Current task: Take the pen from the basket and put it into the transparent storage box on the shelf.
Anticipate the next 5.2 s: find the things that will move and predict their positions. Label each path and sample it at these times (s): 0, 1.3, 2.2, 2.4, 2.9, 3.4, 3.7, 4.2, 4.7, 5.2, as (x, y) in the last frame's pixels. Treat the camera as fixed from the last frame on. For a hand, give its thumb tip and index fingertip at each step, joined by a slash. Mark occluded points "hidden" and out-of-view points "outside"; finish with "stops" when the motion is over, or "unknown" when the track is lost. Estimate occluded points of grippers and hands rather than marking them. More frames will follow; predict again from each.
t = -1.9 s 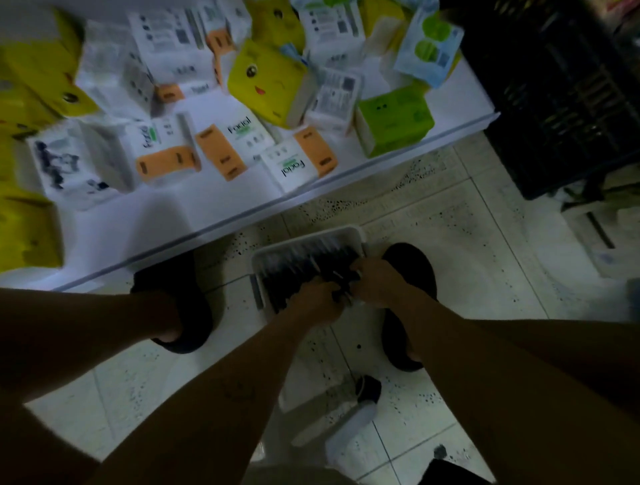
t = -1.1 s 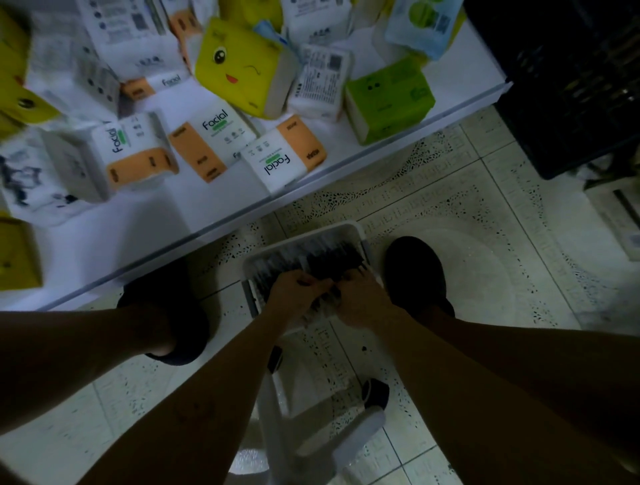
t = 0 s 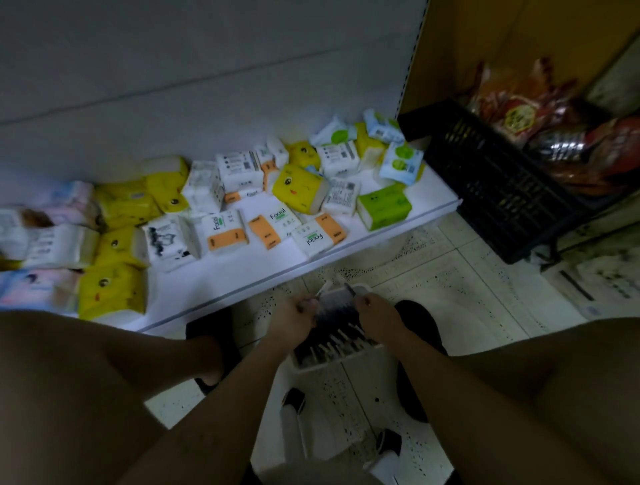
black pen with clear cap: (315, 300) outside hidden hidden hidden hidden hidden hidden hidden hidden
black pen with clear cap: (355, 297) outside hidden hidden hidden outside outside stops
left hand: (311, 299)/(322, 305) outside unknown
right hand: (361, 297)/(356, 310) outside unknown

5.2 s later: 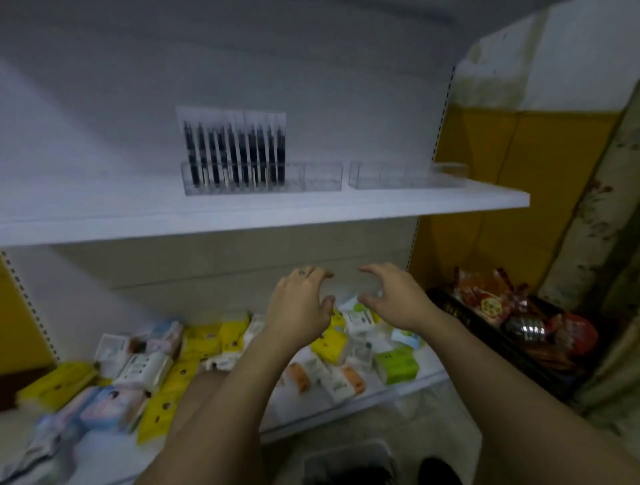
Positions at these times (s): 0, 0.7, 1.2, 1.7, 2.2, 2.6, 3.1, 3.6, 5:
black pen with clear cap and pale end: hidden hidden hidden hidden hidden hidden (346, 428) (341, 353) (320, 167)
black pen with clear cap: hidden hidden hidden hidden hidden hidden (378, 428) (373, 368) (344, 168)
left hand: (334, 293)/(332, 271) (352, 412)/(338, 406) outside outside outside (339, 463)/(341, 468) (346, 413)/(351, 429) (344, 345)/(347, 352) (323, 127)/(320, 112)
right hand: (355, 294)/(359, 265) (366, 425)/(369, 401) outside outside outside outside/(378, 483) (380, 447)/(377, 445) (370, 378)/(369, 378) (342, 148)/(345, 114)

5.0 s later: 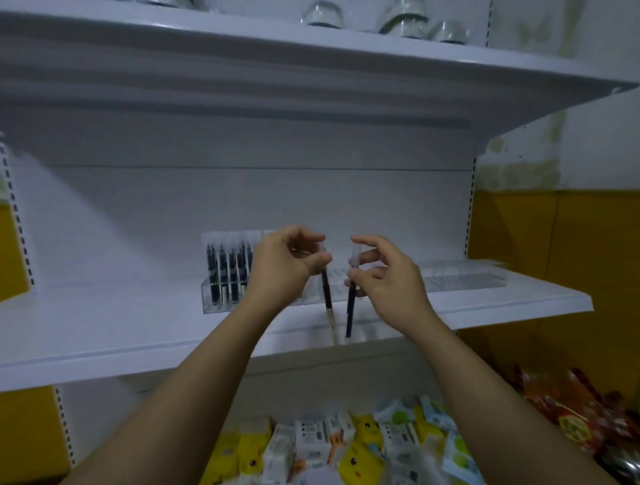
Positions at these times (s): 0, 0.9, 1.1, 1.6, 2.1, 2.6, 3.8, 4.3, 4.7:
black pen with clear cap and pale end: (327, 290) (308, 239) (307, 249) (304, 253) (304, 254) (304, 257) (303, 266) hidden hidden
black pen with clear cap: (352, 291) (320, 237) (315, 250) (314, 258) stops
left hand: (328, 253)/(325, 240) (317, 216)/(311, 210) (313, 226)/(310, 218) (309, 220)/(305, 218) (310, 220)/(306, 220) (307, 227)/(303, 225) (368, 439)/(362, 404) outside outside
right hand: (350, 270)/(351, 238) (320, 218)/(323, 199) (313, 230)/(312, 215) (318, 259)/(311, 219) (321, 263)/(313, 219) (319, 266)/(314, 219) (377, 440)/(380, 400) outside outside

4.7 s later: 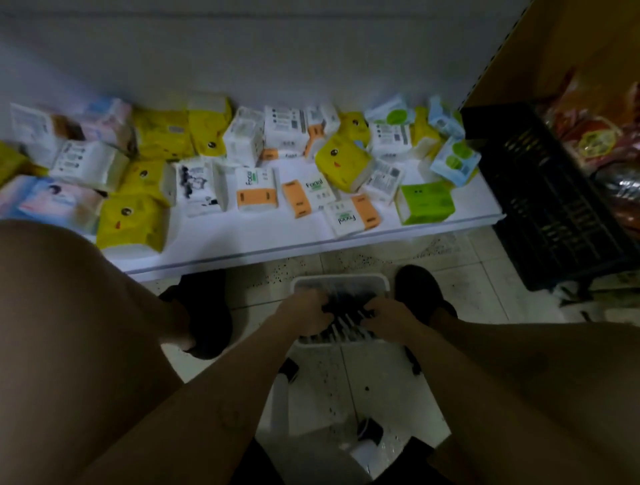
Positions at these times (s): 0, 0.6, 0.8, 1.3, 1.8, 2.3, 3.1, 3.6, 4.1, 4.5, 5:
black pen with clear cap and pale end: hidden hidden hidden hidden hidden (326, 291) (329, 186) outside hidden hidden hidden
black pen with clear cap: hidden hidden hidden hidden hidden (362, 288) (381, 185) outside hidden hidden hidden
left hand: (327, 311)/(326, 307) (345, 330)/(342, 319) (343, 336)/(347, 323) (335, 330)/(334, 337) (331, 332)/(322, 304) (318, 317)/(330, 311) (313, 200)/(336, 214) outside unknown
right hand: (362, 319)/(368, 313) (357, 324)/(356, 328) (352, 328)/(354, 339) (348, 333)/(353, 339) (364, 307)/(375, 312) (367, 301)/(360, 307) (388, 192)/(363, 194) outside unknown

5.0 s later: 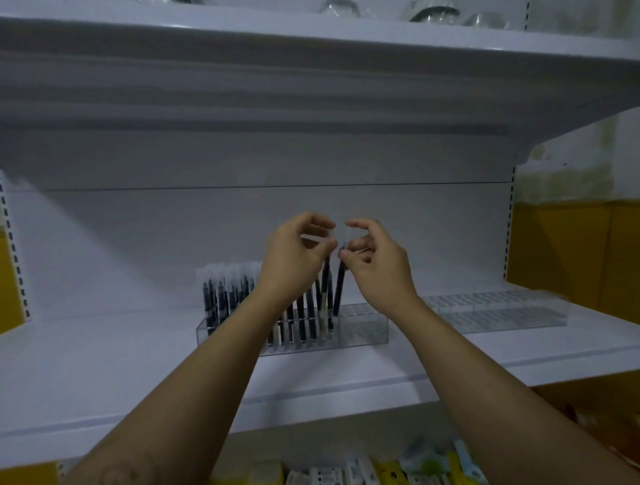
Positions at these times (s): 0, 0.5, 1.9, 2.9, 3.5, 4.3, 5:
black pen with clear cap and pale end: (326, 275) (320, 283) (320, 304) hidden hidden hidden hidden
black pen with clear cap: (341, 275) (333, 280) (328, 304) hidden hidden hidden hidden
left hand: (335, 236)/(335, 227) (328, 249)/(325, 244) (342, 325)/(336, 286) outside outside outside outside
right hand: (340, 248)/(345, 222) (332, 257)/(334, 236) (352, 335)/(360, 285) outside outside outside outside

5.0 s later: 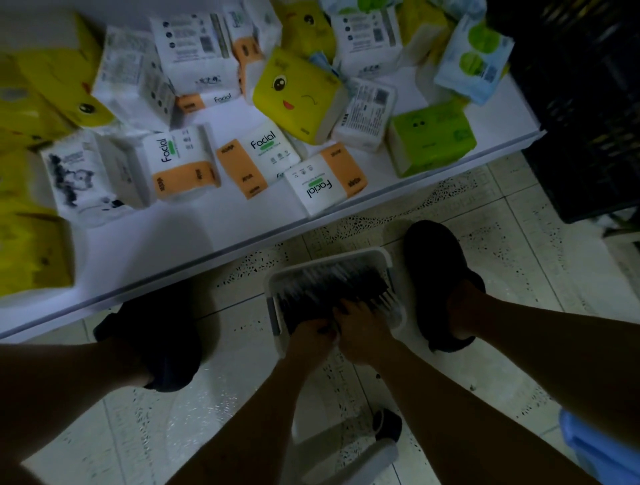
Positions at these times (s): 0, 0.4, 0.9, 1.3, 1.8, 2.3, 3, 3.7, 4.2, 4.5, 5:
black pen with clear cap and pale end: hidden hidden hidden (287, 320) (205, 262) hidden hidden hidden hidden hidden hidden
black pen with clear cap: hidden hidden hidden (338, 295) (306, 243) hidden hidden hidden hidden hidden hidden
left hand: (329, 332)/(336, 337) (324, 324)/(326, 332) (315, 343)/(306, 324) (284, 327)/(305, 331) (194, 256)/(253, 254) unknown
right hand: (335, 332)/(333, 300) (337, 322)/(337, 304) (343, 317)/(354, 299) (341, 318)/(338, 324) (307, 279)/(284, 274) unknown

